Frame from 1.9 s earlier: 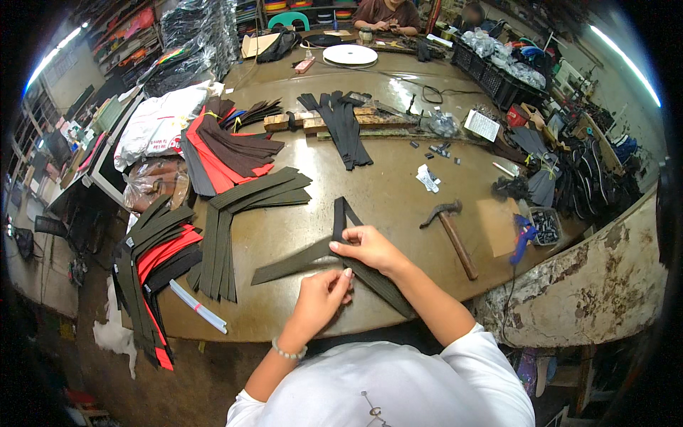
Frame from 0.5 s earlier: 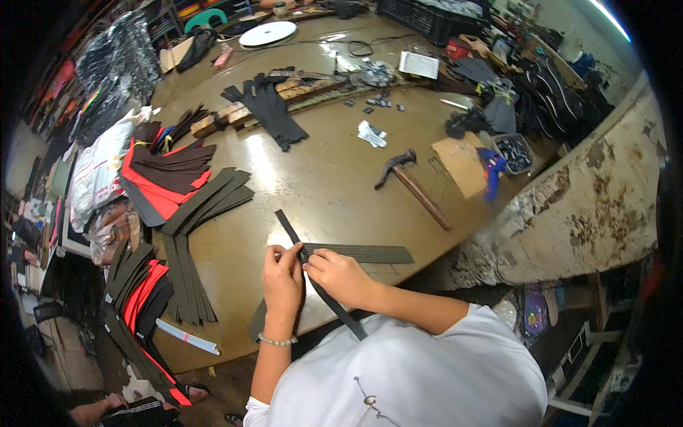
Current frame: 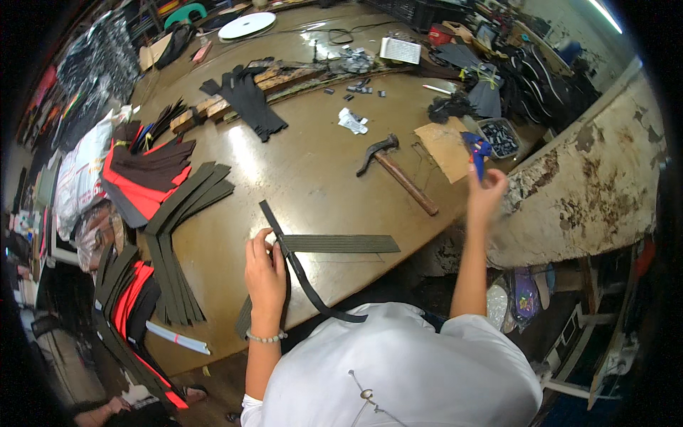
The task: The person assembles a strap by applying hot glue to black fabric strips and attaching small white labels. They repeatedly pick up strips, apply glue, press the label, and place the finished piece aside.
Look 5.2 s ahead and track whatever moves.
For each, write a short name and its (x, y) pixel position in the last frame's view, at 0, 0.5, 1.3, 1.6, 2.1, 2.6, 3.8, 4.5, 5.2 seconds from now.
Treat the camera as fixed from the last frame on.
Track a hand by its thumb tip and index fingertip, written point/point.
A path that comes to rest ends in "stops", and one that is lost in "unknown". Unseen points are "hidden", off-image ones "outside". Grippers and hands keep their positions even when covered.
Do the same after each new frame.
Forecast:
blue hot glue gun: (478, 151) (393, 140) (478, 142) (473, 152) stops
bundle of glue sticks: (177, 338) (177, 338) (177, 338) (177, 338) (184, 339) (197, 326) (160, 332) (165, 335) (166, 340)
translucent glue stick: hidden hidden hidden hidden hidden hidden (524, 197) (521, 156) (512, 171)
left hand: (275, 248)/(272, 234) (290, 264)/(285, 253) (286, 267)/(283, 255) (278, 270)/(275, 258) (177, 336)/(172, 346) (189, 332)/(196, 318) (160, 331)/(147, 333) (166, 326)/(160, 318) (173, 321)/(169, 312)
right hand: (464, 168)/(482, 168) (400, 148)/(403, 130) (469, 141)/(485, 140) (482, 132)/(499, 121) (415, 169)/(416, 167) (254, 331)/(248, 321) (502, 159)/(503, 156) (491, 146)/(491, 147) (487, 144)/(486, 145)

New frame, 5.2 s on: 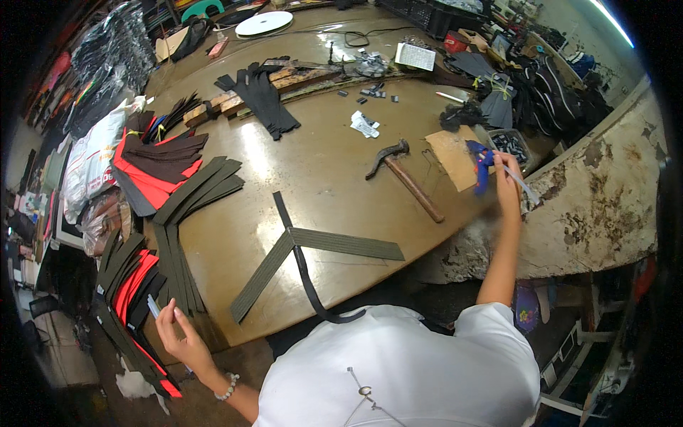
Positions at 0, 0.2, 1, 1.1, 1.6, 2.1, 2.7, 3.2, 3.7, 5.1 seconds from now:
olive green V-shaped strap: (291, 236) (291, 236) (294, 237) (293, 237) (294, 236) (295, 237) (295, 237) (295, 237) (292, 236) (276, 239)
blue hot glue gun: (481, 161) (481, 161) (311, 207) (310, 206) (322, 238) (334, 226) (487, 148) (483, 164) stops
translucent glue stick: (520, 183) (518, 178) (340, 155) (343, 156) (355, 183) (370, 175) (536, 180) (522, 186) stops
small white label: hidden hidden hidden hidden hidden hidden hidden hidden (366, 122) (312, 205)
left hand: (174, 310)/(171, 301) (202, 297)/(200, 287) (291, 260)/(290, 240) (291, 259)/(289, 242) (289, 257)/(284, 244) (299, 262)/(290, 245) (143, 292)/(143, 294) (256, 261)/(245, 246) (287, 250)/(282, 240) (257, 260)/(252, 247)
right hand: (497, 155)/(496, 155) (498, 154)/(501, 142) (318, 215)/(321, 186) (317, 214)/(320, 186) (330, 249)/(328, 218) (347, 219)/(346, 198) (480, 148)/(490, 147) (438, 155)/(441, 162) (369, 128)/(373, 122) (319, 207)/(320, 204)

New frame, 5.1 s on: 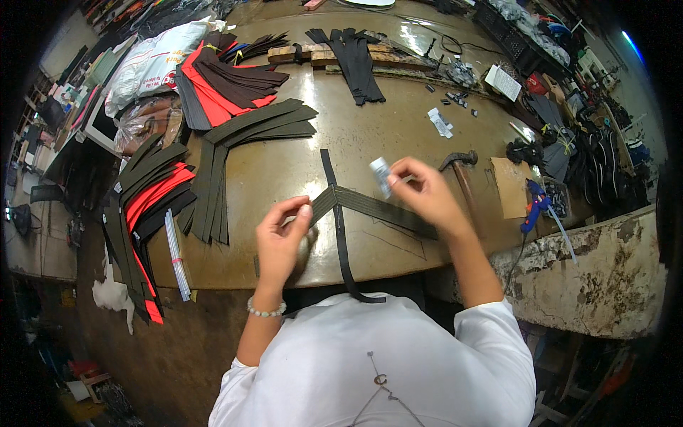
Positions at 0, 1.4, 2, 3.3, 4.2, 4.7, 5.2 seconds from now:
olive green V-shaped strap: (335, 196) (335, 196) (335, 196) (335, 196) (340, 208) (348, 210) (349, 210)
small white label: (381, 176) (289, 194) (335, 232) (333, 202) (341, 210) stops
small white label: (383, 179) (451, 133) (461, 134) stops
left hand: (308, 209)/(306, 196) (270, 191)/(271, 187) (332, 241)/(327, 241) (327, 205)/(322, 206) (336, 212)/(331, 205) stops
right hand: (389, 180)/(388, 179) (440, 119)/(445, 114) (345, 214)/(335, 216) (337, 200)/(338, 198) (344, 209)/(357, 202) (337, 255)/(355, 243) (348, 266)/(343, 252)

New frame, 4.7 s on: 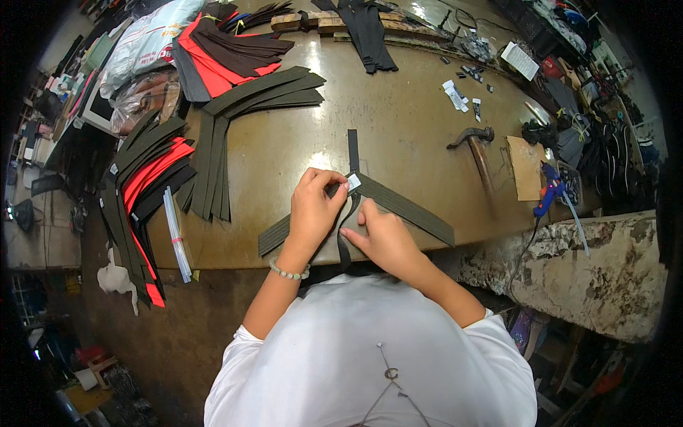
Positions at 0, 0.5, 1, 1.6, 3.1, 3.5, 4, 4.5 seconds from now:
olive green V-shaped strap: (359, 184) (360, 184) (359, 187) (358, 185) (373, 186) (111, 43) (126, 148) (133, 165)
black fabric strip: (348, 219) (351, 213) (362, 167) (356, 157) (366, 144) (234, 158) (130, 184) (141, 175)
small white label: (353, 183) (355, 182) (349, 186) hidden hidden hidden hidden (143, 177)
wooden-handled hammer: (481, 165) (481, 165) (481, 165) (481, 165) (477, 167) (472, 168) (466, 168) (467, 168)
left hand: (345, 186)/(342, 182) (346, 187)/(343, 181) (347, 187)/(343, 181) (357, 190)/(350, 175) (369, 189)/(360, 178) (116, 73)/(116, 66) (130, 138)/(118, 135) (368, 58)/(359, 58)
right hand: (346, 231)/(365, 218) (357, 243)/(352, 228) (367, 168)/(359, 160) (361, 151)/(356, 147) (471, 165)/(480, 166) (469, 172)/(482, 171) (466, 176)/(479, 176) (463, 174)/(477, 175)

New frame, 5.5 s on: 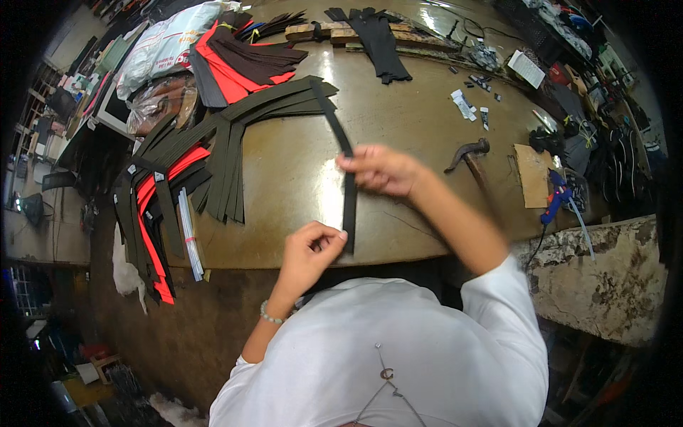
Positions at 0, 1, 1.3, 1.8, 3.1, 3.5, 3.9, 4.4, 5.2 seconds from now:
blue hot glue gun: (558, 194) (559, 192) (546, 166) (397, 176) (552, 180) stops
translucent glue stick: (583, 227) (585, 229) (586, 175) (467, 136) (583, 212) stops
olive green V-shaped strap: hidden hidden hidden (227, 116) (221, 122) (276, 132) (349, 180) (351, 182) (355, 181)
left hand: (342, 235)/(338, 238) (361, 267)/(358, 252) (362, 267)/(359, 254) (363, 269)/(360, 255) (230, 128)/(213, 124) (306, 129)/(310, 101) (342, 177)/(337, 165) (345, 184)/(338, 175) (342, 193)/(350, 179)
right hand: (346, 158)/(340, 164) (552, 207)/(563, 220) (535, 165)/(551, 161) (397, 190)/(406, 160) (545, 207)/(545, 234) (461, 145)/(471, 106) (363, 176)/(368, 165) (364, 184)/(369, 177) (552, 183)/(563, 187)

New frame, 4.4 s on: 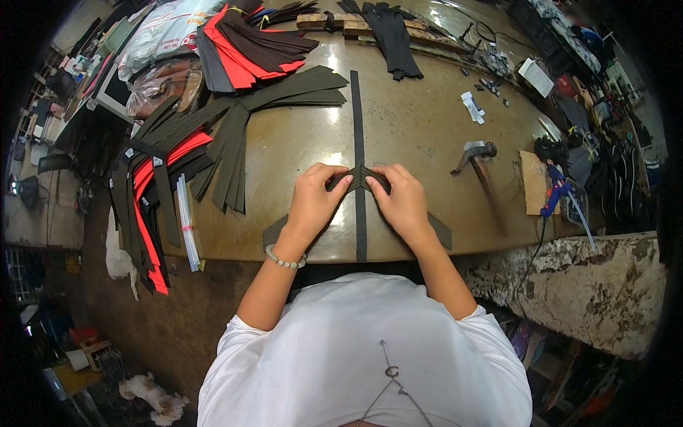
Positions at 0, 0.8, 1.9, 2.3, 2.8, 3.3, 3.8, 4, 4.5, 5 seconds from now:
blue hot glue gun: (556, 188) (559, 188) (399, 159) (402, 194) (555, 206) stops
translucent glue stick: (584, 223) (584, 227) (480, 128) (485, 163) (576, 249) stops
right hand: (370, 179)/(375, 173) (553, 191)/(564, 197) (391, 172)/(406, 157) (392, 209)/(401, 196) (551, 200)/(546, 215) (535, 140)/(540, 138) (510, 93)/(519, 83) (471, 97)/(472, 94) (472, 101)/(473, 98) (458, 90)/(462, 90)

